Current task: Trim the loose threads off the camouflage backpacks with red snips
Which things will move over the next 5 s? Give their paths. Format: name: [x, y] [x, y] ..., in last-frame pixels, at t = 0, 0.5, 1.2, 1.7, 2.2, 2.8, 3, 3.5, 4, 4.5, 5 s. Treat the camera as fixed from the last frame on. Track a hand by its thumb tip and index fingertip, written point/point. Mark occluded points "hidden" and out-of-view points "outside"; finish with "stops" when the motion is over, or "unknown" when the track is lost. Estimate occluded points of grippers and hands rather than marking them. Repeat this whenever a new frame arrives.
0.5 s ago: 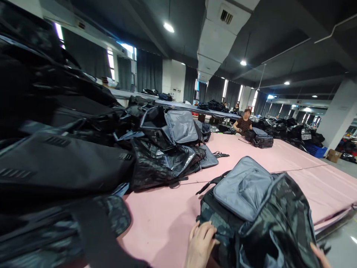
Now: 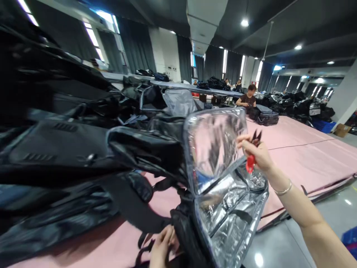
camouflage backpack with silver lining: [220, 205] [206, 190] [209, 220] [206, 220] [205, 219] [205, 217] [201, 220] [196, 219] [201, 218] stops
red thread snips: [253, 153] [233, 203] outside outside [234, 265] [222, 258] [220, 257] [218, 254] [231, 260] [217, 242] [218, 245]
left hand: [165, 229]/[166, 230] [192, 229]/[170, 218] outside outside [220, 263]/[219, 247] outside/[222, 254] [220, 267]/[221, 256] [222, 265]/[221, 263] [213, 247]/[213, 261] [208, 247]/[209, 259] [211, 249]/[210, 261]
right hand: [243, 143]/[237, 141] [236, 201]/[235, 203] outside [221, 262]/[216, 263] [224, 254]/[220, 254] [221, 264]/[221, 259] [219, 263]/[217, 257] [217, 259]/[217, 255] outside/[225, 264] [222, 243]/[217, 237] [222, 245]/[217, 238]

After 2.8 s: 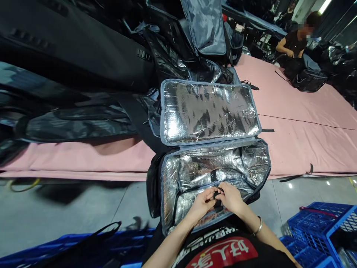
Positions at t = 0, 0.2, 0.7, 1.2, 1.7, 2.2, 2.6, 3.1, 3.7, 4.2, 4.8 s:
camouflage backpack with silver lining: [211, 160] [207, 161] [203, 158] [208, 160] stops
red thread snips: [220, 193] [218, 192] [217, 190] [230, 201] [218, 182] [218, 183] [218, 184] [225, 192] [224, 188] [240, 156] [244, 174]
left hand: [219, 202]/[221, 191] [218, 200]/[220, 193] [220, 199]/[219, 197] [215, 185]/[212, 192] [211, 184]/[209, 190] [213, 186]/[210, 193] [213, 186]/[210, 192] [210, 185]/[209, 184] [217, 193]/[215, 188] [215, 184]/[212, 186] [222, 158]/[223, 162]
right hand: [218, 196]/[219, 193] [217, 195]/[216, 191] [216, 193]/[216, 189] [223, 205]/[224, 201] [223, 184]/[219, 179] [222, 185]/[219, 179] [222, 186]/[218, 180] [218, 196]/[221, 198] [220, 188]/[221, 187] [236, 140]/[233, 146] [237, 163]/[236, 161]

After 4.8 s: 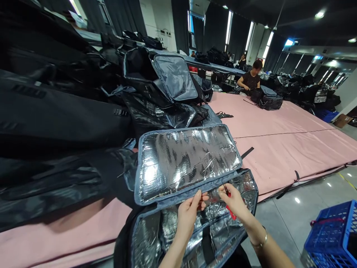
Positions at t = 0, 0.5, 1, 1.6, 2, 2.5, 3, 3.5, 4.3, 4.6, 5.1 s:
red thread snips: [229, 202] [225, 193] [224, 193] [227, 192] [224, 195] [219, 195] [228, 190] [225, 174] [223, 167] [221, 168] [228, 164]
left hand: [203, 192]/[207, 195] [203, 192]/[207, 195] [204, 192]/[208, 195] [204, 192]/[207, 195] [204, 192]/[208, 194] [204, 192]/[207, 194] [203, 189]/[207, 193] [210, 181]/[211, 179] [205, 176]/[205, 180] stops
right hand: [220, 192]/[220, 190] [223, 195]/[222, 188] [221, 195]/[220, 189] [226, 194]/[224, 191] [223, 197]/[221, 194] [219, 198]/[217, 194] [226, 186]/[223, 183] [221, 176]/[221, 176] [222, 171]/[222, 167] [222, 170]/[219, 169] [220, 168]/[217, 169]

